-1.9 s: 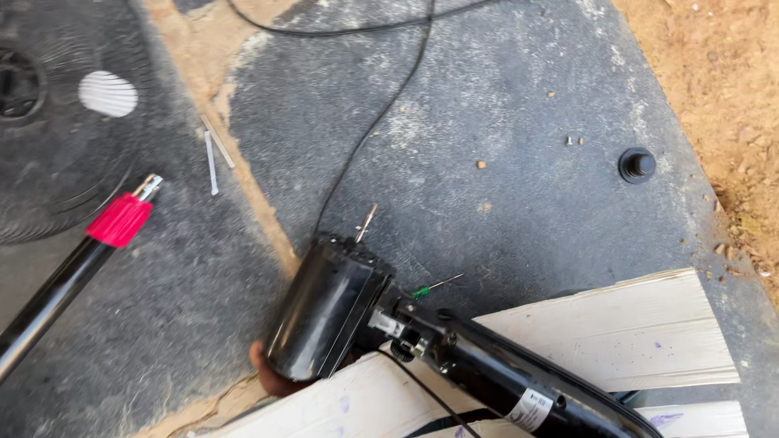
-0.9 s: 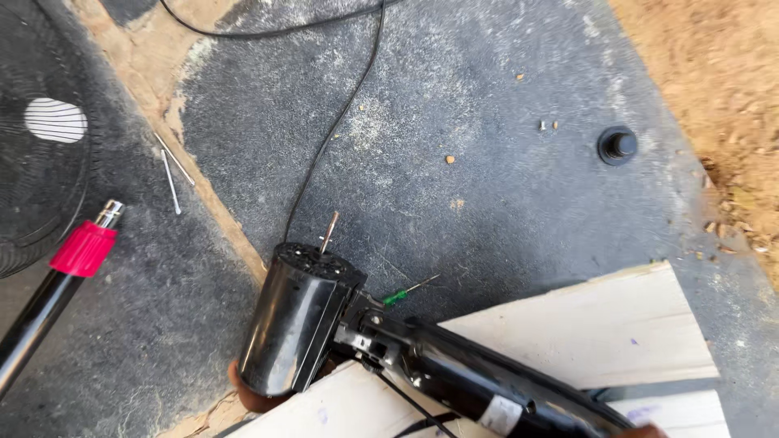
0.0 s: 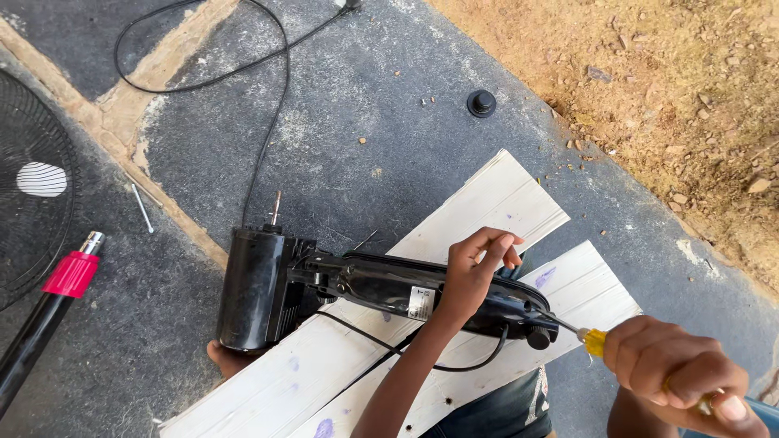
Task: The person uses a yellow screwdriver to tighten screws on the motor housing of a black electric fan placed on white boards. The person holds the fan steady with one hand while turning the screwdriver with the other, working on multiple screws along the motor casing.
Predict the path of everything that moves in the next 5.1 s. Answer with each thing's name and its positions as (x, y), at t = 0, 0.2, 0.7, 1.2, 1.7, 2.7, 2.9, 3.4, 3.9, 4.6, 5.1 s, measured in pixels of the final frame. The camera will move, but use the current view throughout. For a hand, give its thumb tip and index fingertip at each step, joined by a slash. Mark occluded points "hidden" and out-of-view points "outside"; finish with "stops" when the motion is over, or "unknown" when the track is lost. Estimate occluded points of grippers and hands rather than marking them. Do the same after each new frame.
yellow screwdriver: (599, 343) (573, 337) (567, 339) (562, 340) (544, 341) (568, 336) (559, 326) (568, 325) (586, 359) (552, 322) (555, 321)
left hand: (509, 239)/(523, 245) (514, 241)/(526, 247) (510, 234)/(524, 241) (509, 233)/(522, 240) (508, 235)/(521, 241) (551, 327)/(565, 308) (552, 326)/(570, 308) (547, 321)/(565, 296) (546, 330)/(570, 304) (547, 311)/(565, 305) (549, 322)/(569, 306)
right hand: (726, 393)/(674, 390) (697, 398)/(633, 381) (647, 400)/(616, 398) (635, 401)/(604, 400) (599, 398)/(584, 409) (619, 353)/(581, 374) (603, 353)/(609, 382) (617, 321)/(576, 333) (589, 340)/(591, 371) (595, 357)/(577, 368) (621, 356)/(587, 349)

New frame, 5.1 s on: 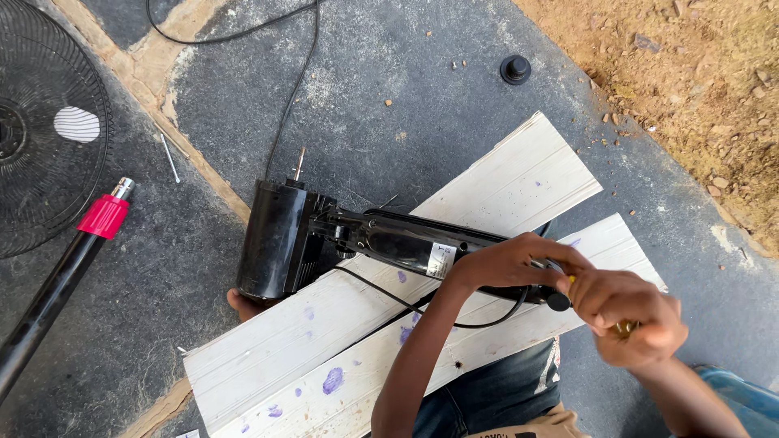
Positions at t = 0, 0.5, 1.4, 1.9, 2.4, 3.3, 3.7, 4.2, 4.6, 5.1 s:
yellow screwdriver: (577, 287) (598, 299) (610, 315) (567, 286) (618, 324) (577, 287) hidden hidden hidden (594, 326)
left hand: (568, 291)/(590, 276) (568, 287)/(584, 280) (567, 285)/(590, 269) (572, 279)/(591, 270) (566, 277)/(587, 270) (569, 294)/(582, 273) (558, 292)/(571, 276) (562, 284)/(582, 271) (561, 276)/(584, 265) (565, 267)/(585, 262)
right hand: (647, 324)/(609, 316) (650, 348)/(622, 362) (613, 297)/(600, 326) (638, 293)/(601, 311) (615, 327)/(617, 343) (626, 299)/(595, 316) (590, 307)/(602, 330) (626, 286)/(597, 311) (626, 295)/(607, 324) (594, 300)/(598, 340)

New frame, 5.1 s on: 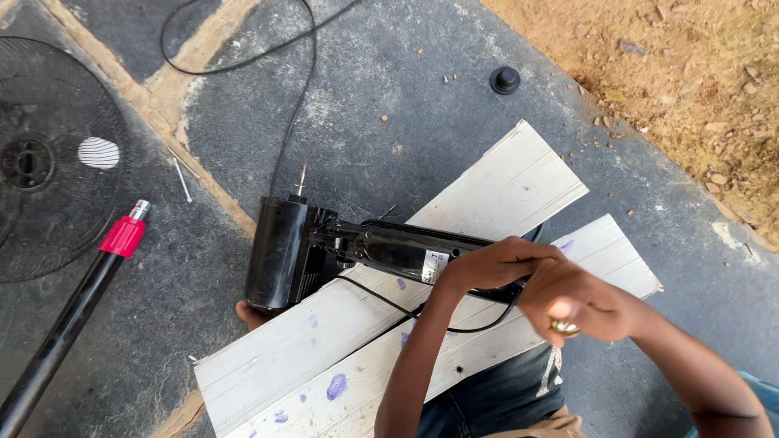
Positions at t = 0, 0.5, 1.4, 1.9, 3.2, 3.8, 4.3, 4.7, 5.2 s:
yellow screwdriver: (562, 325) (589, 312) (557, 294) (540, 284) (539, 258) (420, 191) (409, 197) (411, 192) (445, 192)
black fan motor housing: (400, 252) (397, 251) (392, 252) (392, 255) (399, 253) (387, 250) (377, 251) (383, 254) (382, 261)
left hand: (548, 271)/(567, 265) (545, 299)/(558, 271) (547, 292)/(561, 269) (542, 295)/(565, 274) (534, 258)/(551, 255) (409, 205)/(437, 196) (402, 212)/(431, 203) (401, 205)/(430, 198) (449, 209)/(467, 211)
right hand: (557, 300)/(571, 339) (601, 289)/(589, 329) (576, 292)/(561, 309) (589, 297)/(590, 331) (561, 219)/(523, 241) (451, 84)/(456, 87) (444, 77)/(446, 76) (478, 123)/(472, 116) (553, 283)/(553, 278)

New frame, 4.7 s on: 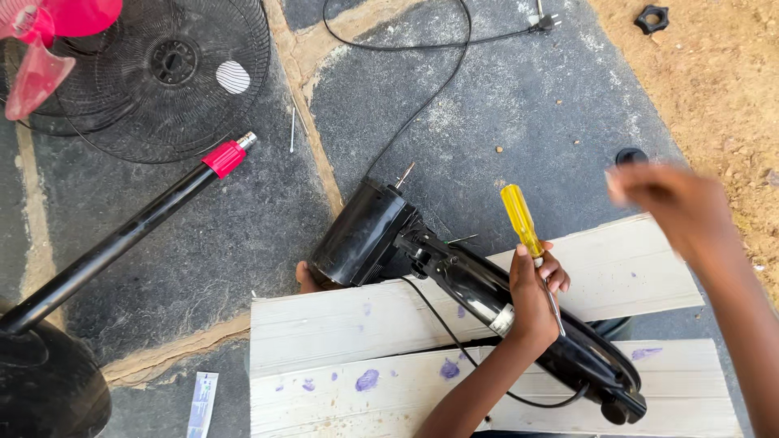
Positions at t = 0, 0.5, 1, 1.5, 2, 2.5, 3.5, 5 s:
yellow screwdriver: (529, 238) (583, 258) (610, 308) (623, 290) (617, 271) (616, 270) stops
black fan motor housing: (475, 288) (486, 300) (501, 288) (508, 282) stops
small silver screw: hidden hidden hidden hidden (641, 402) (617, 383) (625, 378) (636, 387)
left hand: (514, 248)/(546, 252) (584, 279)/(596, 285) (598, 324)/(581, 307) (614, 298)/(598, 287) (614, 284)/(590, 285) (613, 283)/(589, 282) stops
right hand: (628, 196)/(623, 187) (649, 391)/(650, 386) (702, 354)/(700, 350) (729, 360)/(724, 362) (661, 411)/(662, 398) (631, 396)/(631, 388) (627, 387)/(635, 388) (640, 398)/(646, 392)

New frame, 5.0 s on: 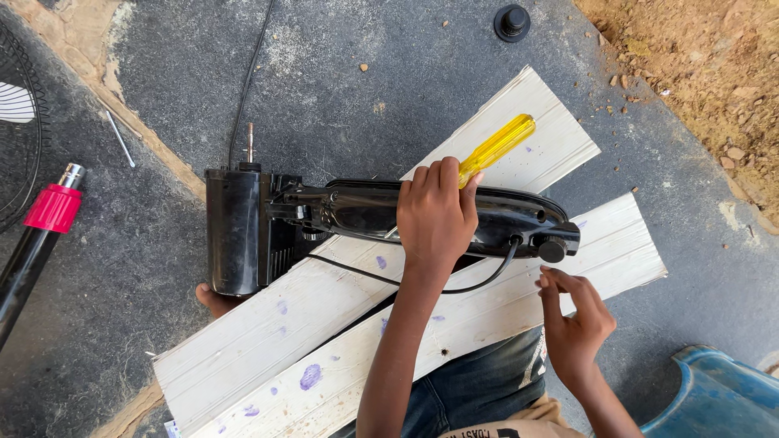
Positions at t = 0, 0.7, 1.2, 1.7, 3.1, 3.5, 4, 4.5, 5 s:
yellow screwdriver: (477, 159) (478, 161) (484, 164) (555, 203) (601, 335) (586, 331) (577, 325) (572, 312) (548, 326)
black fan motor housing: (383, 213) (383, 210) (385, 209) (377, 220) (386, 201) stops
left hand: (478, 175)/(456, 181) (481, 174)/(457, 184) (485, 180)/(462, 184) (539, 220)/(525, 192) (474, 258)/(509, 192) stops
right hand: (543, 279)/(546, 272) (533, 295)/(533, 277) (600, 263)/(607, 248) (582, 235)/(610, 196) (603, 355)/(657, 354) (579, 353)/(624, 348) (579, 386)/(610, 345) (589, 346)/(594, 324) (560, 354)/(563, 327)

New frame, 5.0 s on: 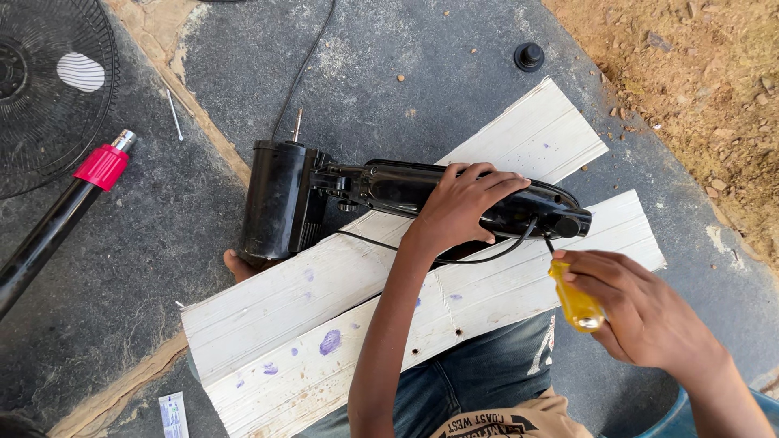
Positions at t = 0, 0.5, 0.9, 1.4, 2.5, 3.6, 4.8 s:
yellow screwdriver: (568, 285) (577, 282) (590, 296) (551, 334) (561, 343) (574, 348) (561, 350)
black fan motor housing: (411, 191) (413, 193) (411, 203) stops
white board: (379, 246) (379, 246) (379, 246) (379, 246) (379, 246) (388, 248) (403, 255)
left hand: (489, 244)/(525, 182) (502, 240)/(534, 193) (575, 299)/(587, 274) (540, 326)/(551, 305) (541, 334)/(533, 313) (568, 345)/(581, 332) (562, 341)/(569, 331)
right hand: (578, 313)/(584, 280) (559, 315)/(597, 284) (550, 314)/(603, 292) (579, 405)/(566, 380) (540, 381)/(570, 365) (559, 122)/(581, 99) (551, 270)/(562, 213)

